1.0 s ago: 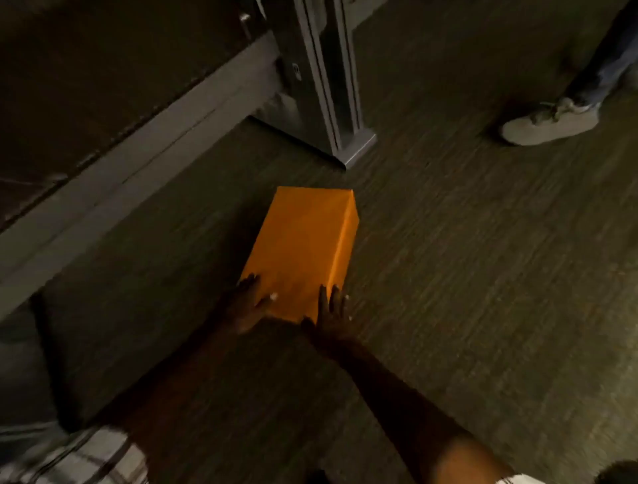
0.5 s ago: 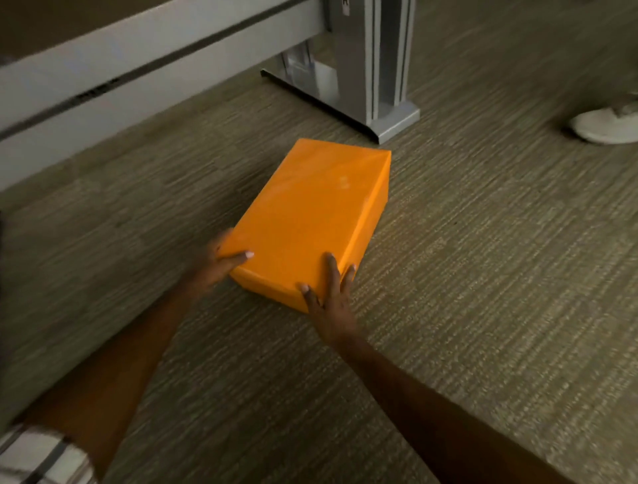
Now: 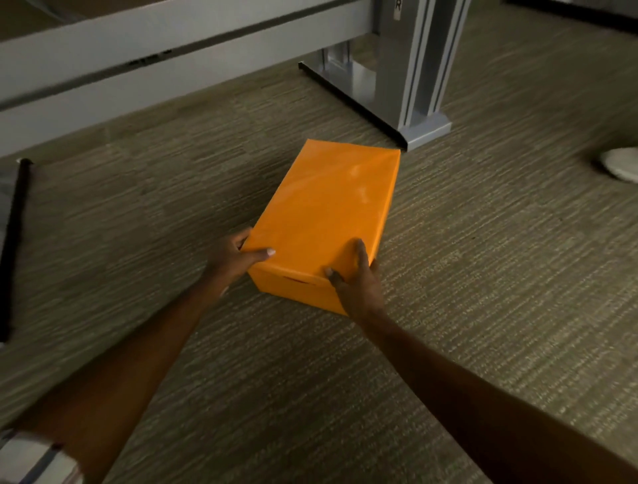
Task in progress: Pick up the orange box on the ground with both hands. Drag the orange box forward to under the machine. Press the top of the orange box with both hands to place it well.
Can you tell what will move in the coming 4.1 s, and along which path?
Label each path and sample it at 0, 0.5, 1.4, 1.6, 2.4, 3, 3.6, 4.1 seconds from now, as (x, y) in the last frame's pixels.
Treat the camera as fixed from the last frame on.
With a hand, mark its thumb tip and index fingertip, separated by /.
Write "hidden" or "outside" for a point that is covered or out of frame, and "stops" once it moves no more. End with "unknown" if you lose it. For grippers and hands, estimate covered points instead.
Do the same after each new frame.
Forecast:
orange box: (324, 222) (236, 250) (54, 324) (52, 322) (38, 333) (8, 337) outside outside
left hand: (273, 251)/(255, 228) (185, 285)/(163, 265) (19, 408)/outside (16, 413)/outside (3, 413)/(15, 386) outside outside outside
right hand: (327, 268)/(362, 239) (253, 292)/(282, 252) (106, 368)/(115, 322) (106, 369)/(113, 322) (98, 367)/(114, 311) (72, 349)/(96, 306) (39, 309)/(52, 274) outside/(6, 306)

